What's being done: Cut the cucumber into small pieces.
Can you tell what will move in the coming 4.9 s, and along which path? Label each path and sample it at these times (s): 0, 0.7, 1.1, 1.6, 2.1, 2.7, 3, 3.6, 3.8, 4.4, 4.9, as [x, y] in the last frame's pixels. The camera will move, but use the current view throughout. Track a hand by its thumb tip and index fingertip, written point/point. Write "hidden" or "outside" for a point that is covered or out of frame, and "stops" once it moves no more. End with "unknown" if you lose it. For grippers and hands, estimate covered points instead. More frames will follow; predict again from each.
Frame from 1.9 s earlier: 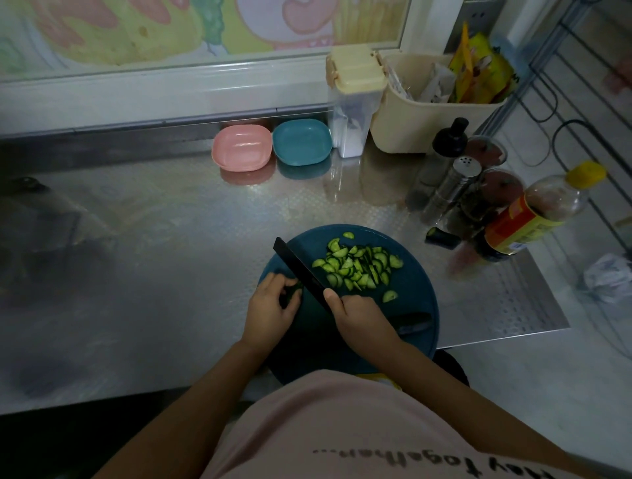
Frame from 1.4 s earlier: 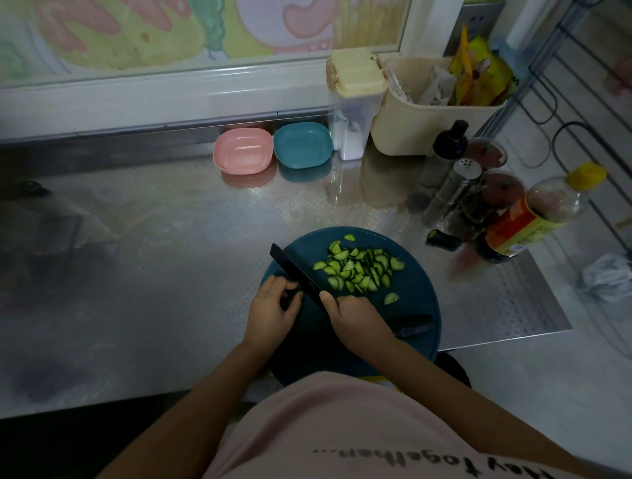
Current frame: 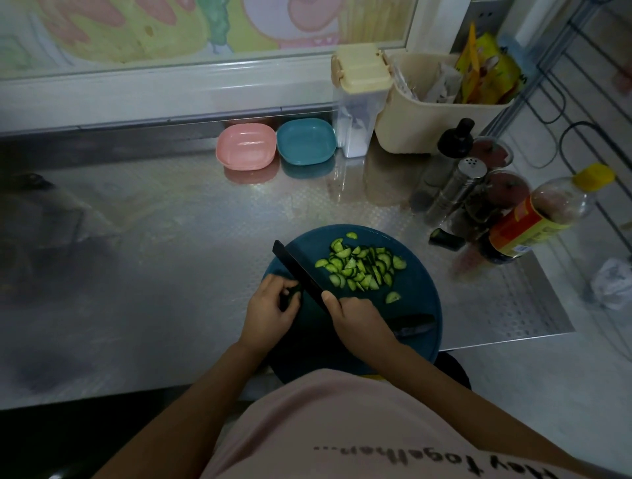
right hand: [327, 291]/[333, 316] [315, 287]/[328, 317] [324, 289]/[344, 324] [317, 289]/[336, 322] [319, 289]/[331, 317] [317, 288]/[332, 318] [321, 287]/[336, 318] [320, 288]/[338, 322] [318, 286]/[335, 321] [326, 290]/[337, 322] [319, 291]/[336, 324]

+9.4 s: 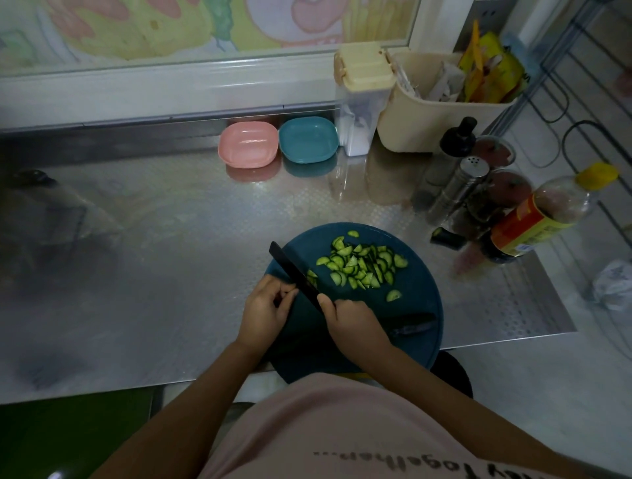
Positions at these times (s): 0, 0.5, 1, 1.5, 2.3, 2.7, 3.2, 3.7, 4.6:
left hand: [292, 292]/[291, 295] [292, 291]/[293, 291] [293, 289]/[291, 291] [294, 286]/[290, 289] [289, 291]/[280, 289] [289, 290]/[278, 288] [288, 291]/[274, 287] [288, 290]/[273, 287] [289, 293]/[277, 293]
right hand: [321, 293]/[333, 324] [322, 293]/[340, 328] [321, 292]/[334, 327] [315, 294]/[331, 327] [327, 288]/[326, 316] [318, 300]/[334, 322] [332, 283]/[323, 299] [315, 299]/[324, 315] [325, 288]/[340, 317]

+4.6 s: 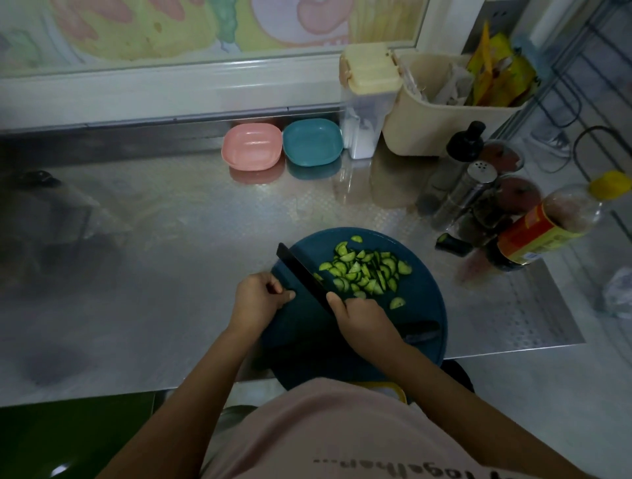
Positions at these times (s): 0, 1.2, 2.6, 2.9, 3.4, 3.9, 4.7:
black kitchen knife: [309, 279] [407, 274] [456, 267] [455, 273] [454, 274] [438, 280] [436, 288]
long cucumber half: [346, 344] [346, 344] [346, 344] [346, 344] [346, 344] [335, 326] [342, 327]
pile of cucumber slices: [364, 271] [373, 270] [364, 273] [367, 266] [371, 257] [368, 261] [368, 261]
left hand: [291, 296]/[279, 297] [374, 307]/[392, 250] [381, 277]/[383, 265] [404, 278]/[398, 265] [417, 290]/[410, 286] [406, 303]/[415, 276] [387, 318]/[398, 286]
right hand: [327, 292]/[342, 322] [401, 277]/[415, 267] [465, 294]/[468, 313] [462, 298]/[468, 322] [462, 302]/[471, 331] [447, 307]/[450, 342] [454, 303]/[451, 342]

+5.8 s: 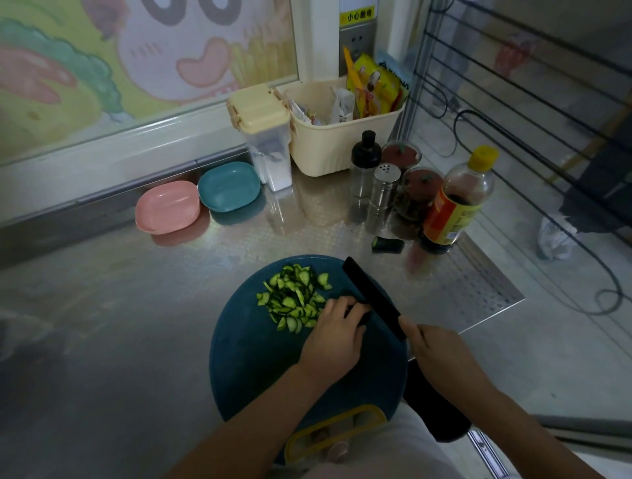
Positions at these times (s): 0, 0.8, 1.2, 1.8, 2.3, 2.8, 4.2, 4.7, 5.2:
black kitchen knife: [376, 297] [382, 295] [410, 269] [412, 228] [397, 243] [390, 287] [374, 288] stops
long cucumber half: [306, 359] [299, 365] [306, 353] [315, 342] [311, 348] [314, 363] [315, 354] stops
left hand: [362, 322]/[368, 304] [358, 331]/[359, 300] [345, 333]/[341, 319] [344, 299]/[357, 312] [344, 318]/[350, 309] [356, 343]/[357, 310] [367, 315]/[367, 299] stops
right hand: [402, 315]/[402, 343] [409, 312]/[419, 354] [407, 315]/[416, 323] [387, 281]/[410, 282] [393, 290]/[406, 298] [408, 314]/[414, 338] [401, 301]/[417, 336] [394, 298]/[410, 333] [398, 298]/[416, 336]

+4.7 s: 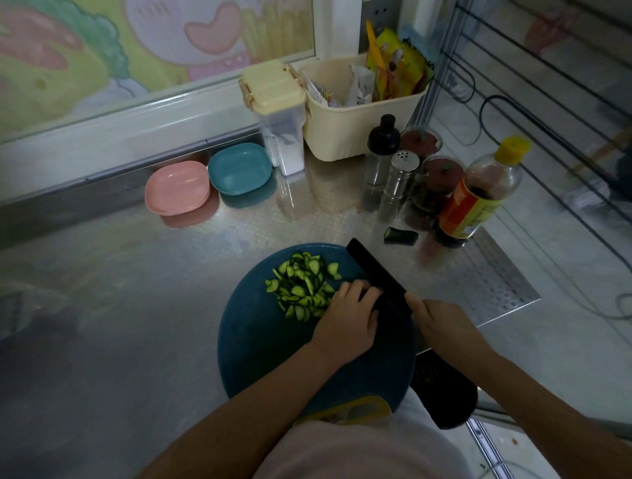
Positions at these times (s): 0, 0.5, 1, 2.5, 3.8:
right hand: [406, 293]/[421, 330] [410, 294]/[426, 333] [403, 294]/[419, 332] [407, 299]/[422, 340] [392, 299]/[400, 328]

